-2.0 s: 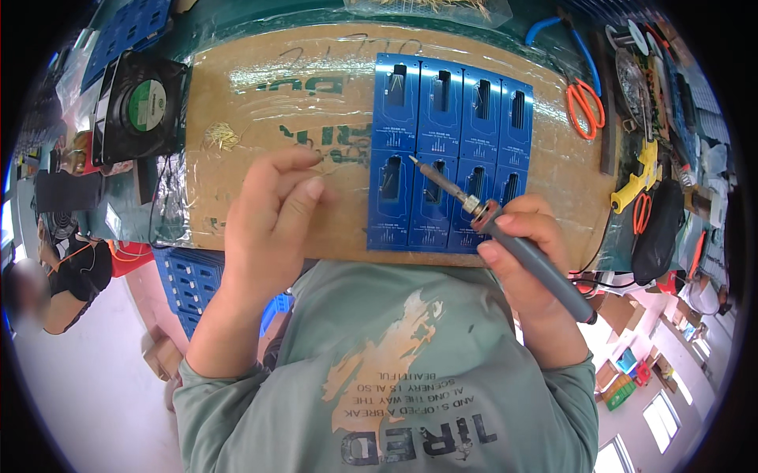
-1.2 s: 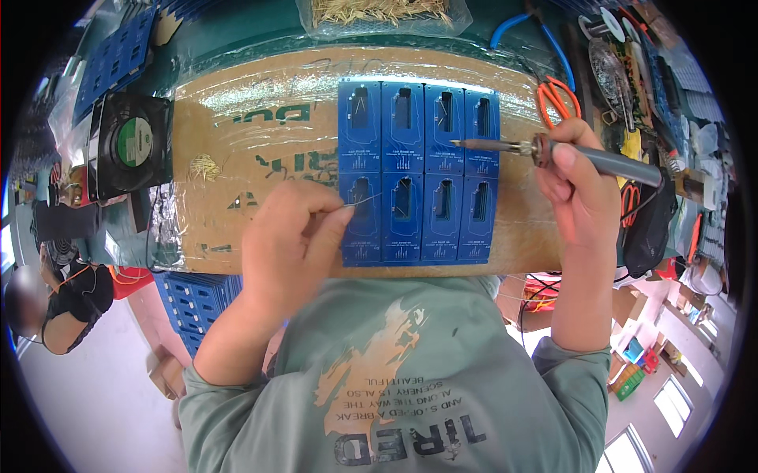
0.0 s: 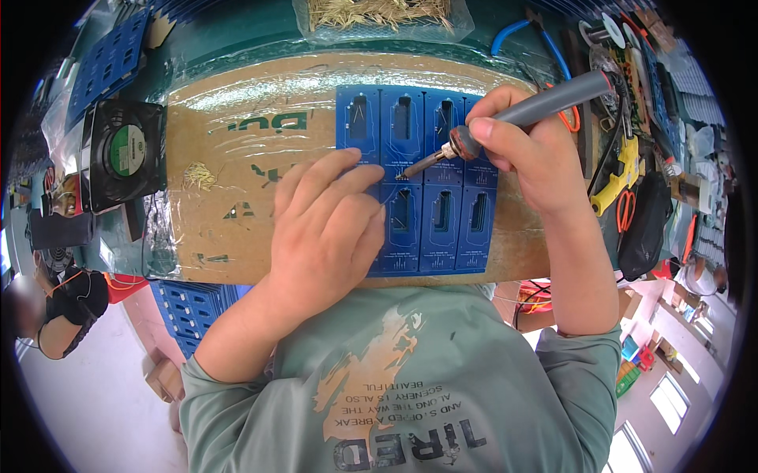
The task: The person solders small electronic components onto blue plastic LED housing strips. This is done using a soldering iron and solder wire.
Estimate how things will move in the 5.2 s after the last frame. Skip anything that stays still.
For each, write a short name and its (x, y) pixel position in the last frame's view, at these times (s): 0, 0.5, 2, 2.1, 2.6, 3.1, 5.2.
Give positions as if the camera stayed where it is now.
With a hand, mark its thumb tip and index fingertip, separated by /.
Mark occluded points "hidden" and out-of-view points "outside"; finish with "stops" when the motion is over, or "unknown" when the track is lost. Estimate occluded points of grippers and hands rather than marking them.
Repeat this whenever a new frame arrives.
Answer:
thin solder wire: (391, 195) (391, 190) (397, 183) (398, 183) (398, 184) (401, 182) hidden
left hand: (368, 210)/(368, 210) (368, 206)/(371, 202) (378, 196)/(382, 193) (379, 196)/(383, 193) (378, 195)/(381, 192) (382, 196)/(385, 190) (372, 200)/(374, 197)
right hand: (473, 126)/(470, 125) (471, 120)/(465, 121) (474, 118)/(469, 117) (477, 120)/(471, 118) (480, 122)/(472, 120) (481, 123)/(477, 125) (489, 122)/(483, 122)

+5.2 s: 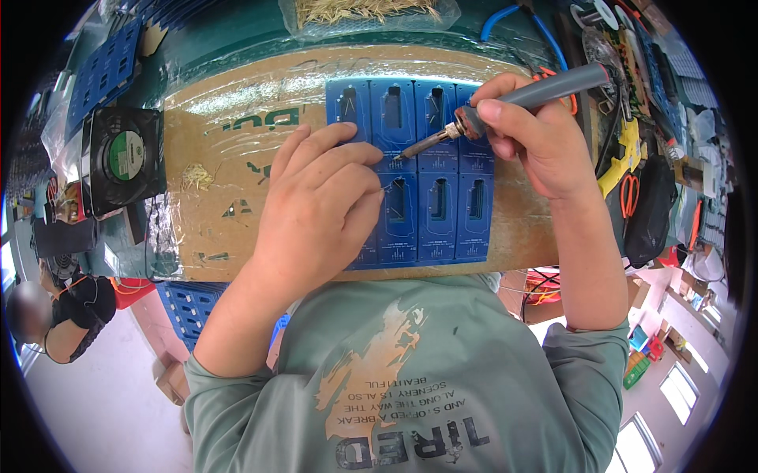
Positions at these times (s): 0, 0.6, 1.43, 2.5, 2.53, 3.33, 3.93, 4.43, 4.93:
gray soldering iron: (507, 106) (678, 204) (676, 160) (619, 209) (619, 208) (628, 212) (675, 200) (676, 189) (676, 189)
left hand: (367, 191)/(369, 188) (239, 163)/(244, 157) (265, 185)/(273, 171) (279, 180)/(284, 166) (278, 180)/(284, 167) (281, 178)/(287, 164) (282, 181)/(285, 164) (294, 181)/(293, 157) (316, 178)/(318, 155)
right hand: (480, 106)/(475, 107) (664, 180)/(666, 175) (654, 122)/(656, 123) (583, 186)/(600, 172) (582, 186)/(599, 172) (592, 183)/(611, 174) (669, 186)/(667, 183) (623, 181)/(620, 169) (497, 175)/(488, 151)

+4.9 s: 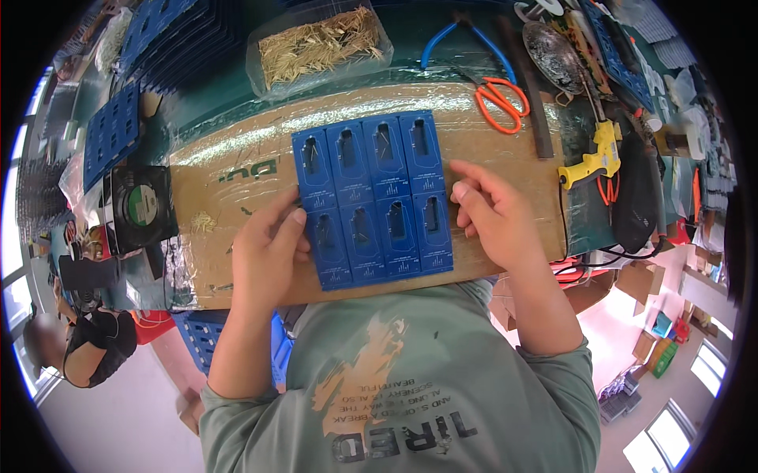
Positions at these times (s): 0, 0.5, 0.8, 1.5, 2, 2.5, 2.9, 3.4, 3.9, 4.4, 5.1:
gray soldering iron: (643, 148) (643, 148) (643, 148) (643, 148) (643, 148) (643, 148) (643, 148) (643, 148) (643, 148) (666, 201) (439, 149)
thin solder wire: hidden hidden hidden hidden hidden hidden hidden hidden (281, 197) (277, 191) (287, 154)
left hand: (298, 215)/(300, 196) (300, 215)/(303, 196) (294, 211)/(300, 195) (285, 213)/(305, 195) (320, 228)/(297, 190) (326, 224)/(302, 184) (322, 217)/(299, 177) (304, 213)/(295, 180) (263, 211)/(267, 191) (259, 206)/(262, 190) (279, 169)/(275, 164)
right hand: (457, 190)/(449, 169) (455, 185)/(443, 170) (459, 181)/(446, 166) (464, 180)/(450, 173) (461, 186)/(449, 174) (398, 214)/(382, 187) (340, 186)/(326, 166) (386, 184)/(384, 153) (663, 195)/(652, 190) (673, 201)/(661, 193) (427, 152)/(444, 126)

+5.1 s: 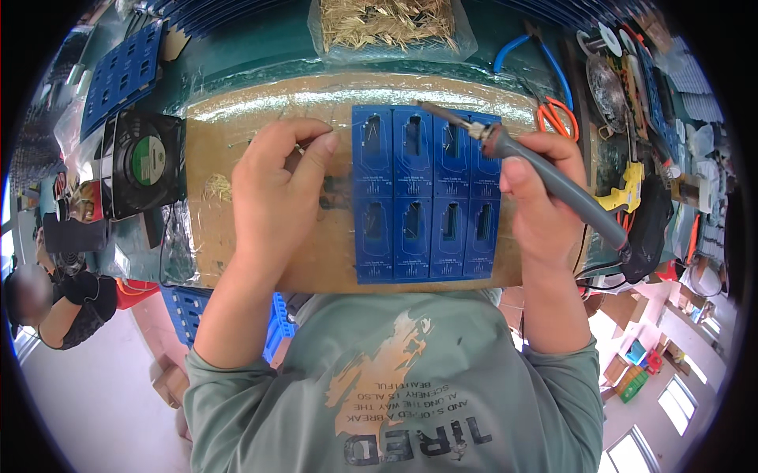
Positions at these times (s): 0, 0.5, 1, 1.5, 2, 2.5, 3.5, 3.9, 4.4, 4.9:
gray soldering iron: (533, 168) (486, 173) (481, 167) (479, 171) (475, 177) (475, 180) (474, 178) (473, 178) (476, 183) (473, 189)
thin solder wire: (341, 128) (352, 128) (357, 131) (351, 134) (355, 143) (353, 146) (351, 146) (352, 147) (353, 155) (355, 160)
left hand: (330, 143)/(323, 136) (335, 145)/(331, 139) (340, 146)/(337, 140) (334, 151)/(331, 144) (338, 160)/(335, 154) (332, 163)/(331, 156) (333, 164)/(330, 158) (336, 161)/(334, 155) (332, 171)/(330, 165) (335, 176)/(334, 172)
right hand: (502, 162)/(517, 138) (447, 168)/(468, 149) (443, 163)/(464, 145) (440, 171)/(463, 151) (432, 177)/(455, 153) (433, 179)/(455, 155) (434, 180)/(456, 159) (433, 180)/(452, 159) (439, 180)/(460, 159) (433, 190)/(455, 168)

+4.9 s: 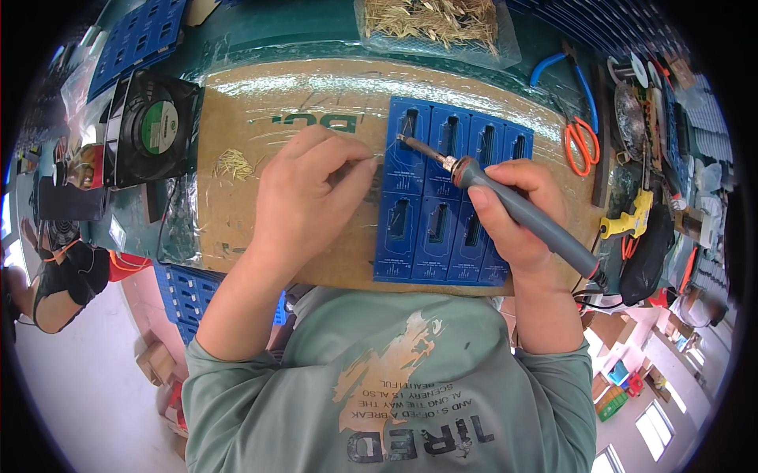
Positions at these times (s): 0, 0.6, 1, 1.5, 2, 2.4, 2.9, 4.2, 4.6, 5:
gray soldering iron: (507, 199) (483, 224) (483, 222) (482, 222) (612, 248) (673, 280) (665, 241) (672, 232) stops
left hand: (362, 166)/(362, 161) (363, 169)/(363, 162) (362, 167)/(362, 160) (363, 162)/(364, 156) (289, 162)/(292, 153) (281, 154)/(291, 133) (303, 180)/(305, 159) (369, 188)/(366, 162) (357, 211)/(362, 164) (361, 199)/(367, 158)
right hand: (464, 193)/(487, 174) (444, 217)/(478, 198) (445, 214)/(478, 196) (444, 214)/(477, 196) (578, 225)/(601, 221) (679, 264)/(675, 267) (659, 234)/(655, 227) (526, 195)/(512, 181) (520, 196)/(506, 184) (525, 177)/(511, 173)

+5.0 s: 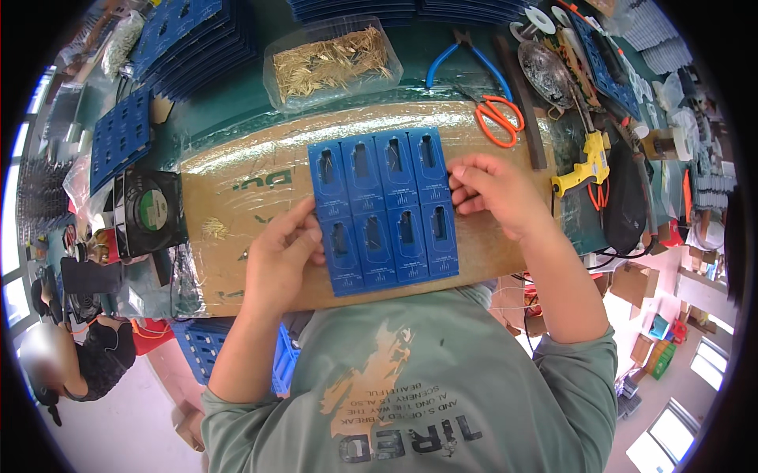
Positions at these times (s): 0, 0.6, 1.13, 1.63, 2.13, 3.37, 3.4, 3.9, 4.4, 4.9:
blue eight-slot circuit panel: (385, 210) (390, 211) (389, 210) (388, 211) (387, 211) (389, 210) (390, 210) (359, 211) (251, 259) (231, 284)
left hand: (316, 234)/(315, 200) (317, 214)/(320, 183) (318, 213)/(321, 181) (298, 158)/(309, 155) (303, 189)/(311, 183) (315, 193)/(326, 181) (316, 193)/(327, 181) (266, 204)/(269, 196) (183, 296)/(172, 313) (183, 311)/(171, 320)
right hand: (455, 171)/(445, 172) (446, 135)/(441, 141) (446, 139)/(441, 139) (453, 165)/(447, 166) (455, 182)/(451, 182) (449, 167)/(447, 170) (449, 167)/(447, 169) (455, 157)/(451, 158) (416, 138)/(385, 189) (242, 24)/(251, 34)

